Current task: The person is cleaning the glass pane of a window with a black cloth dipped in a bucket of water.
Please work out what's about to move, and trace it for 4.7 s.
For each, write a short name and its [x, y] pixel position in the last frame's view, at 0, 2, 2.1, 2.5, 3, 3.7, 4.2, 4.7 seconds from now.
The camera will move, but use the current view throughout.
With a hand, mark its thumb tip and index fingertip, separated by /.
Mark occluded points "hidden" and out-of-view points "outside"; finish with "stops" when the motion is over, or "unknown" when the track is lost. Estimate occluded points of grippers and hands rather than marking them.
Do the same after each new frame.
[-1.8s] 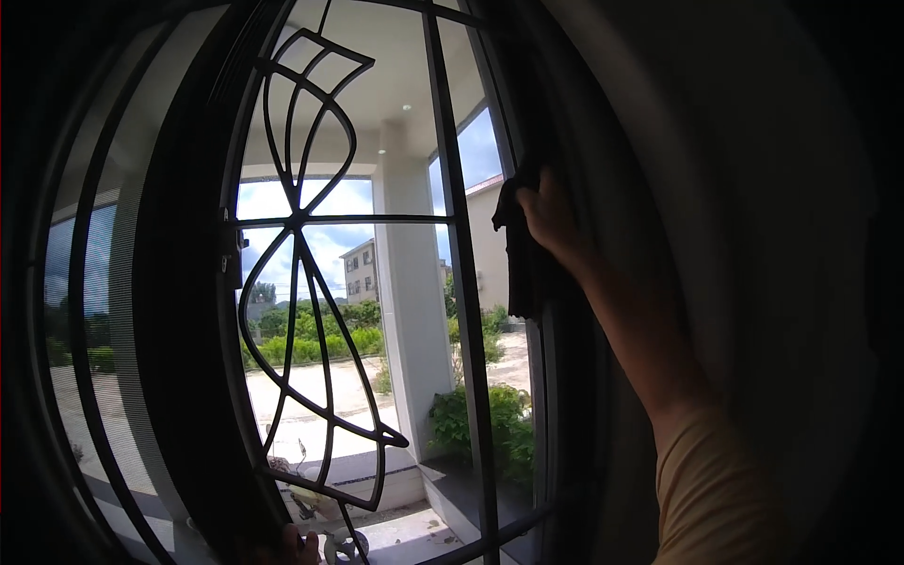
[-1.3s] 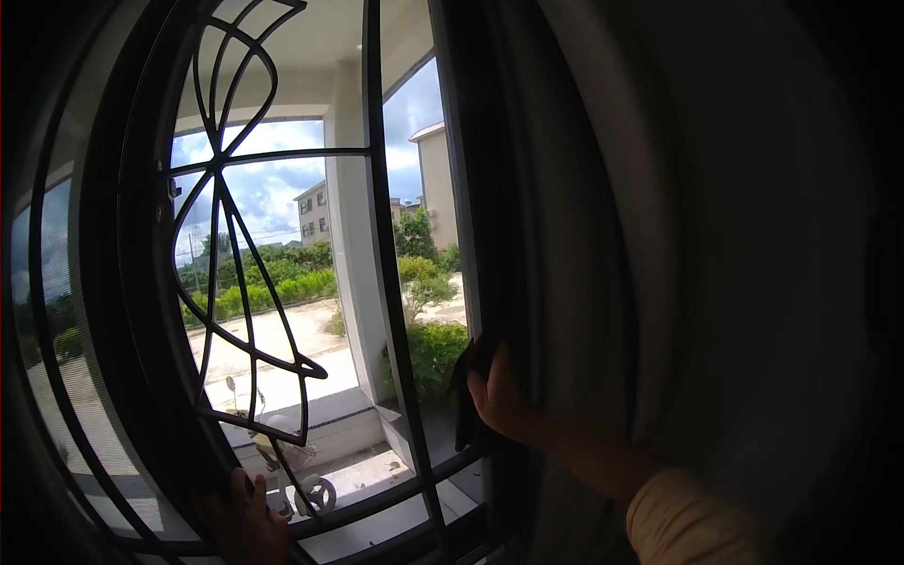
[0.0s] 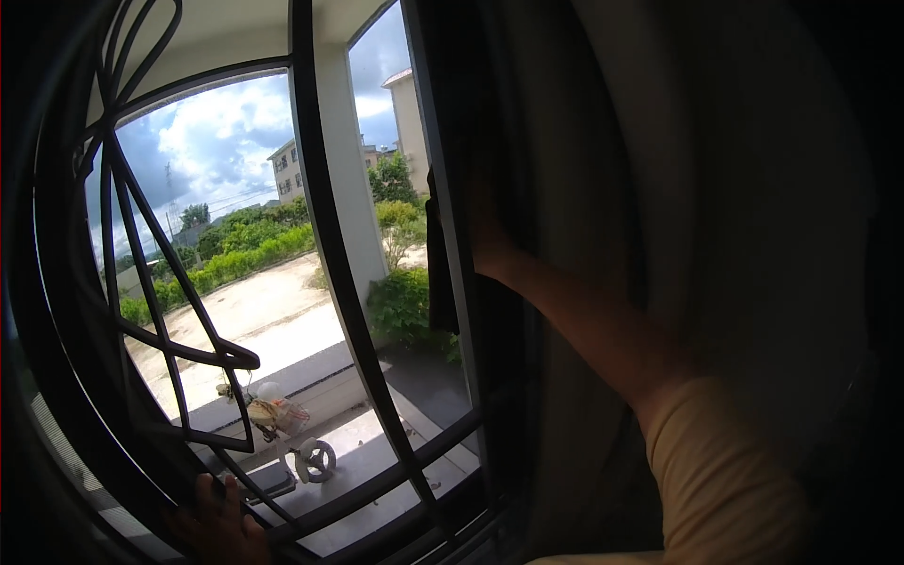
dark cleaning cloth: [441, 268] [500, 454] [502, 445] [488, 394] [481, 431] [480, 433] [514, 490] [425, 419]
left hand: [243, 516]/[232, 483] [232, 519]/[219, 482] [233, 519]/[220, 481] [225, 523]/[212, 487] [209, 521]/[200, 480] [212, 522]/[205, 481] [219, 523]/[215, 484] [227, 532]/[218, 489]
right hand: [450, 217]/[450, 172] [530, 406]/[511, 401] [534, 397]/[513, 392] [474, 404]/[480, 382] [460, 451]/[481, 422] [496, 409]/[477, 405] [518, 481]/[508, 481] [401, 446]/[407, 421]

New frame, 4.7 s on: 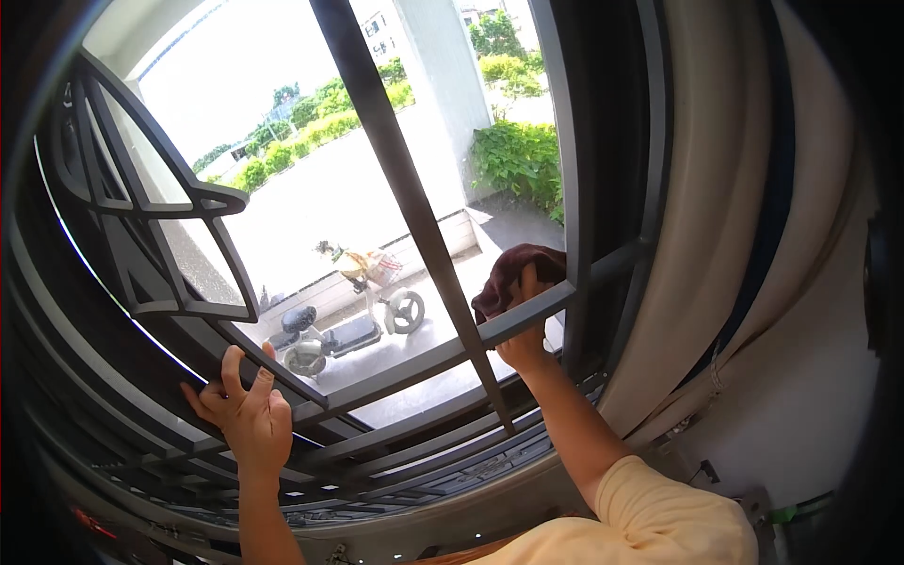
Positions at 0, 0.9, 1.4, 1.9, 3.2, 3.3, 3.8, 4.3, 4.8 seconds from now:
dark cleaning cloth: [514, 274] [546, 346] [433, 334] [456, 286] [368, 428] [351, 421] [447, 396] [351, 385] [431, 364]
left hand: [268, 402]/[265, 354] [269, 404]/[262, 356] [266, 396]/[258, 349] [278, 391]/[270, 349] [291, 383]/[278, 344] [291, 383]/[278, 346] [282, 383]/[277, 341] [284, 390]/[274, 348] [276, 391]/[272, 348]
right hand: [481, 304]/[493, 274] [520, 334]/[546, 319] [435, 351]/[438, 336] [436, 337]/[437, 310] [376, 445]/[352, 425] [343, 457]/[318, 441] [464, 409]/[433, 395] [397, 400]/[363, 380] [479, 384]/[446, 367]

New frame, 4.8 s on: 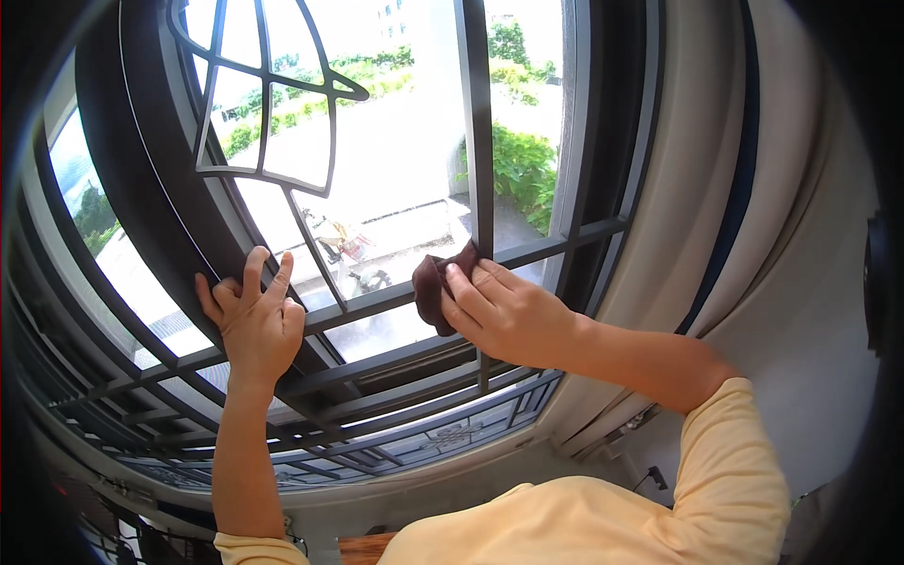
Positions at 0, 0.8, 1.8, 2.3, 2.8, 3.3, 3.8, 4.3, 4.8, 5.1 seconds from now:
dark cleaning cloth: [439, 287] [527, 276] [606, 246] [574, 274] [628, 170] [577, 97] [601, 26] hidden outside outside
left hand: [280, 305]/[283, 264] [278, 309]/[280, 267] [276, 311]/[275, 277] [276, 309]/[275, 277] [278, 317]/[276, 278] [293, 308]/[283, 269] [307, 307]/[294, 270] [315, 314]/[302, 272] [312, 317]/[301, 279] [298, 312]/[286, 272]
right hand: [477, 312]/[454, 287] [540, 271]/[531, 243] [620, 250]/[619, 210] [626, 236]/[591, 218] [621, 151]/[619, 130] [561, 91]/[589, 68] [603, 17]/outside unknown

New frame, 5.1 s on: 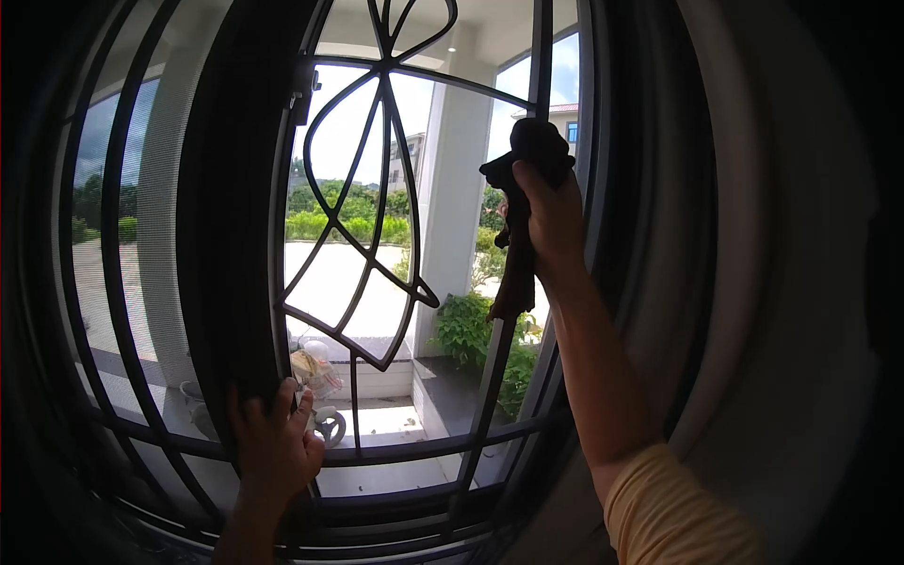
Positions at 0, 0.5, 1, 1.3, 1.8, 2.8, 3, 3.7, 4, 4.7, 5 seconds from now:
dark cleaning cloth: [525, 177] [489, 379] [354, 375] [372, 455] [278, 353] [443, 198] [399, 145] [410, 259] outside [465, 4] [423, 18]
right hand: [516, 164]/[519, 147] [465, 384]/[482, 360] [343, 398]/[377, 354] [391, 452]/[375, 416] [326, 349]/[321, 307] [423, 126]/[466, 109] [384, 148]/[414, 156] [410, 278]/[429, 226] [475, 22]/outside [429, 2]/[442, 4] [391, 20]/[403, 2]

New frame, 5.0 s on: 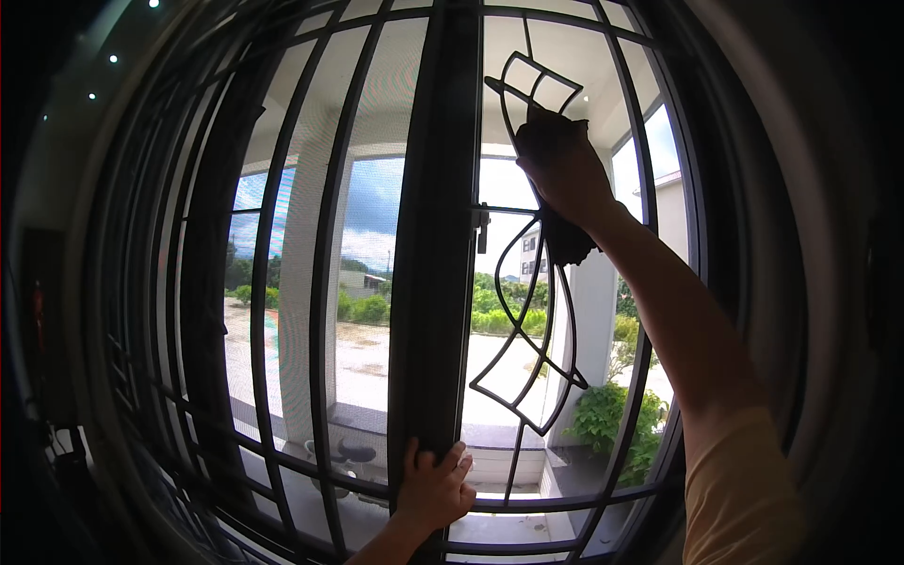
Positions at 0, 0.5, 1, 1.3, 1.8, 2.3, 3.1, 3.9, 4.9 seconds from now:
dark cleaning cloth: [552, 155] [525, 134] [541, 168] [527, 74] [526, 125] [570, 78] [602, 126] [563, 161] [512, 188]
right hand: [529, 159]/[534, 141] [493, 128]/[497, 120] [549, 162]/[543, 141] [511, 73]/[502, 67] [514, 92]/[505, 81] [544, 77]/[552, 73] [590, 85]/[599, 84] [530, 102]/[533, 94] [510, 209]/[507, 205]

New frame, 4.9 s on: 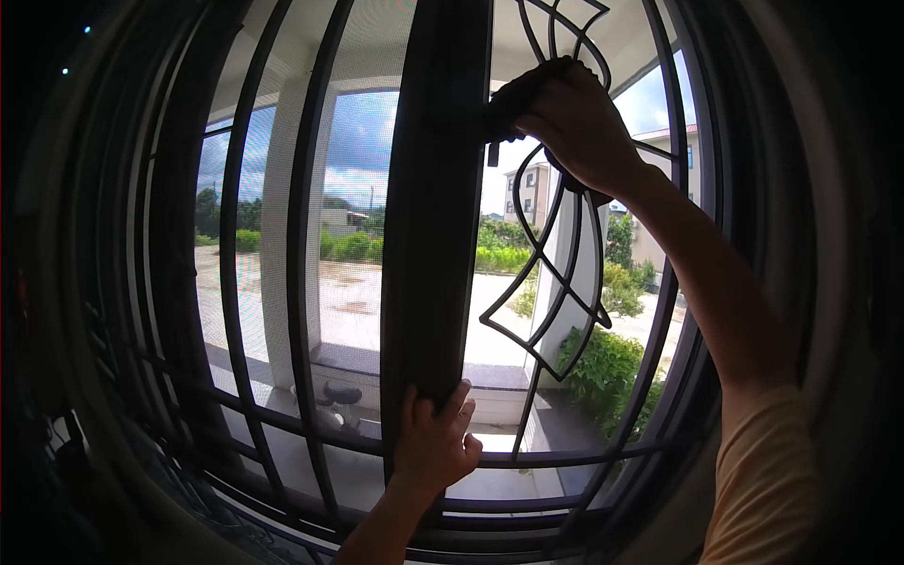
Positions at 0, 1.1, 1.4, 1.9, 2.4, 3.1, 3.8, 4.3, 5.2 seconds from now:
dark cleaning cloth: [525, 102] [522, 187] [521, 280] [470, 439] [603, 281] [513, 173] [512, 261] [512, 330] [588, 406]
left hand: [467, 436]/[467, 406] [451, 431]/[456, 405] [449, 433]/[456, 407] [454, 441]/[458, 408] [458, 428]/[454, 404] [471, 436]/[463, 407] [476, 436]/[465, 407] [476, 430]/[471, 406] [462, 428]/[462, 412]
right hand: [522, 124]/[519, 120] [499, 237]/[506, 243] [487, 314]/[488, 304] [461, 476]/[466, 469] [590, 254]/[595, 245] [495, 205]/[496, 191] [514, 321]/[490, 293] [519, 380]/[491, 367] [602, 391]/[613, 363]

